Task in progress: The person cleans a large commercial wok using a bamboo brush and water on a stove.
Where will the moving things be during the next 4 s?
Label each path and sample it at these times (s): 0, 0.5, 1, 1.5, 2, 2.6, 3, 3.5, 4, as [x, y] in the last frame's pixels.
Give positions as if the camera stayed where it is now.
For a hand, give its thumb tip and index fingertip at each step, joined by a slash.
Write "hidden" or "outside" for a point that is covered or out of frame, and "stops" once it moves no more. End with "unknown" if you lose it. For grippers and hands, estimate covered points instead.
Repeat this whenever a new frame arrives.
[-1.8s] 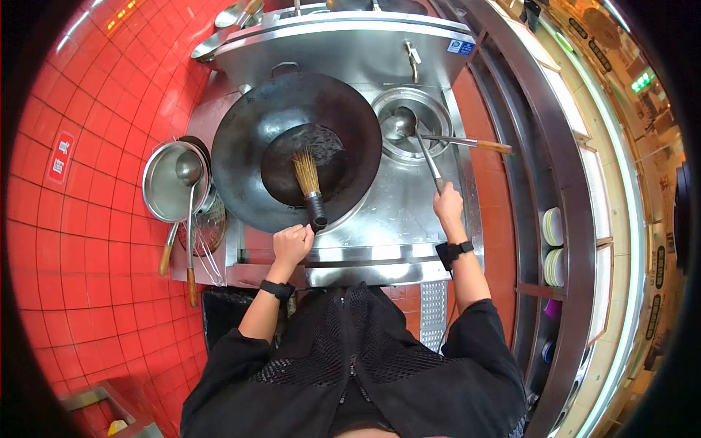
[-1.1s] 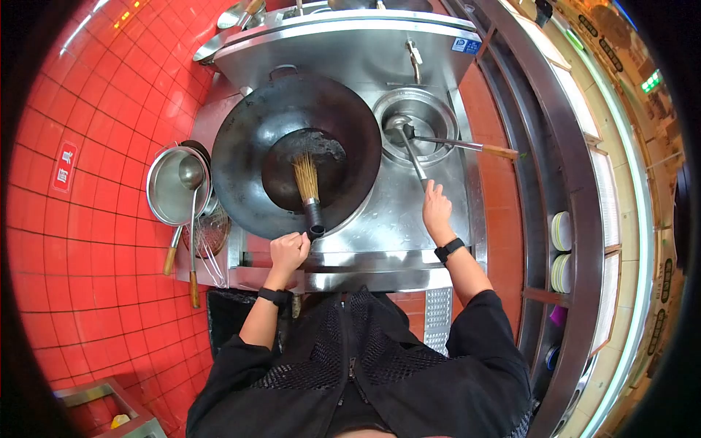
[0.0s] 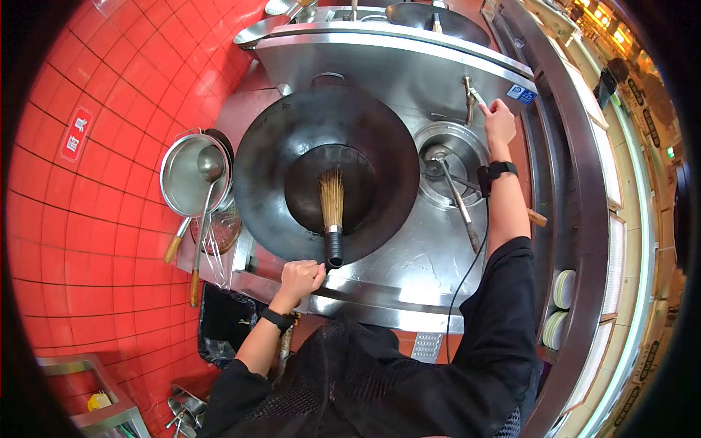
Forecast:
large black wok: [326, 175] [317, 184] [308, 177] stops
bamboo wok brush: [332, 218] [332, 218] [329, 214] [336, 209] [325, 167] [314, 194] [364, 188] [327, 152] [312, 214]
right hand: [481, 102]/[494, 112] [394, 159]/[413, 159] [329, 246]/[353, 236] [351, 236]/[368, 224] [339, 192]/[363, 192] [324, 202]/[348, 201] [373, 224]/[394, 217] [343, 177]/[367, 178] [322, 224]/[347, 218]

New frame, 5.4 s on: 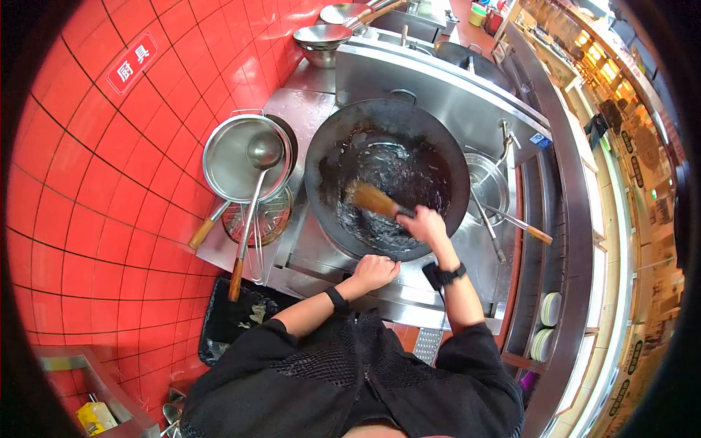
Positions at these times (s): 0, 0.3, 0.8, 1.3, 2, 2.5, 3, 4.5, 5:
large black wok: [388, 178] [386, 180] [386, 180] [384, 179] [387, 179] [389, 180] [383, 176] [424, 205] [419, 201]
bamboo wok brush: [382, 204] [438, 177] [395, 159] [373, 194] [385, 164] [379, 200] [393, 223] [475, 281] [466, 284]
left hand: [399, 262]/[387, 267] [399, 261]/[386, 267] [399, 262]/[386, 267] [400, 263]/[386, 268] [398, 263]/[387, 267] [399, 263]/[387, 269] [399, 262]/[387, 267] [413, 263]/[403, 268] [416, 265]/[410, 269]
right hand: [400, 205]/[419, 205] [445, 209]/[463, 214] [416, 180]/[433, 184] [394, 201]/[412, 202] [405, 185]/[423, 187] [394, 202]/[412, 205] [398, 229]/[418, 232] [484, 301]/[475, 310] [478, 303]/[470, 313]

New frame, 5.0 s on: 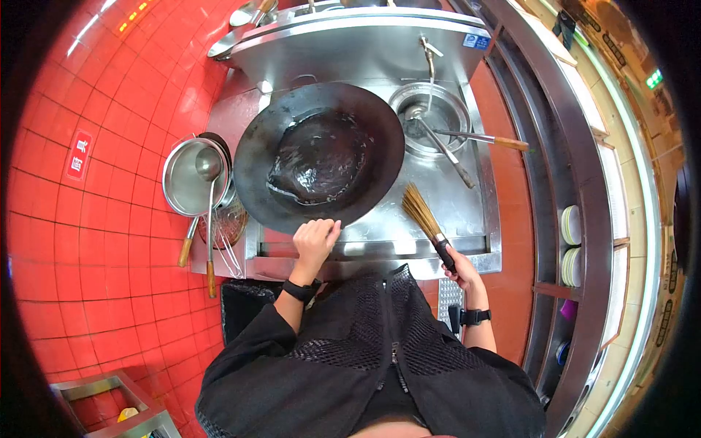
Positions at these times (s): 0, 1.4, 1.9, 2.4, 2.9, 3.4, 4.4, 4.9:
large black wok: [319, 157] [307, 127] [307, 121] [306, 101] [305, 102] [287, 148] [294, 106] [299, 100]
bamboo wok brush: [429, 226] [427, 235] [429, 243] [439, 257] [442, 260] [430, 232] [423, 214] [439, 223]
left hand: [340, 221]/[333, 228] [291, 85]/[263, 93] [279, 52]/[249, 62] [281, 19]/[258, 33] [270, 22]/[253, 37] [286, 162]/[274, 175] [270, 24]/[262, 33] [284, 33]/[265, 54]
right hand: [450, 243]/[445, 257] [444, 249]/[436, 262] [444, 261]/[435, 275] [448, 276]/[440, 289] [452, 278]/[443, 291] [449, 250]/[439, 263] [442, 234]/[434, 248] [454, 242]/[446, 255]

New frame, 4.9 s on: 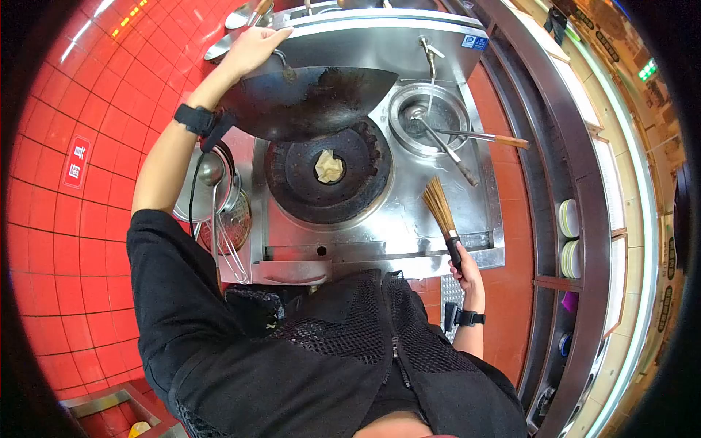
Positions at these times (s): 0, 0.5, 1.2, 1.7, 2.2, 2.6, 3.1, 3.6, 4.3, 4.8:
large black wok: [307, 102] [313, 143] [319, 149] stops
bamboo wok brush: [444, 220] [444, 162] [421, 131] [425, 132] [429, 133] [427, 135] [422, 132] [453, 111] [442, 135] [436, 130]
left hand: [291, 34]/[271, 56] [327, 204]/[314, 217] [336, 224]/[325, 235] stops
right hand: [459, 238]/[451, 251] [458, 174]/[458, 193] [430, 136]/[441, 149] [432, 140]/[438, 142] [442, 138]/[453, 149] [437, 140]/[444, 153] [424, 141]/[435, 146] [468, 118]/[471, 135] [450, 139]/[454, 155] [436, 131]/[438, 142]

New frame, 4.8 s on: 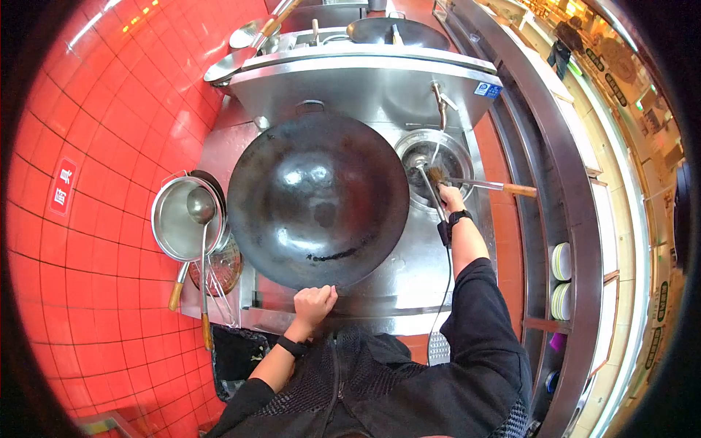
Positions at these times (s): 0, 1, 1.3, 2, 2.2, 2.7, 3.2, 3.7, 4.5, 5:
large black wok: [318, 200] [318, 202] [318, 203] [317, 211] [315, 210] [314, 210] [306, 211] [306, 212] [318, 206] [316, 206]
bamboo wok brush: [438, 180] [441, 179] [455, 175] [499, 207] [481, 206] [469, 226] [467, 221] [370, 227] [354, 246] [339, 241]
right hand: [438, 182]/[439, 192] [452, 177]/[446, 192] [465, 189]/[465, 204] [506, 229]/[501, 246] [491, 230]/[489, 249] [485, 238]/[478, 251] [487, 244]/[479, 260] [389, 264]/[405, 262] [365, 281]/[383, 262] [436, 239]/[455, 228]

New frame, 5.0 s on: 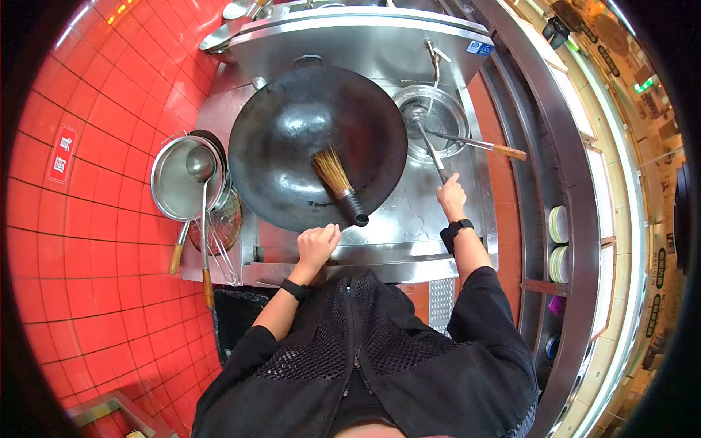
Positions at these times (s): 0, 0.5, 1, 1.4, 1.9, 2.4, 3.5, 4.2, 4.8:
large black wok: [318, 148] [316, 143] [319, 144] [320, 148] [320, 150] [315, 151] [312, 156] [298, 161] [304, 159]
long steel ladle with dark grip: [429, 145] [431, 145] [431, 145] [431, 145] [440, 137] [452, 138] [464, 161] [433, 169] [339, 176]
right hand: [435, 186]/[453, 176] [446, 81]/[461, 68] [428, 57]/[434, 64] [436, 193]/[452, 166] [455, 160]/[460, 162] [464, 154]/[461, 166] [489, 176]/[484, 187] [505, 207]/[493, 215] [406, 201]/[402, 214]

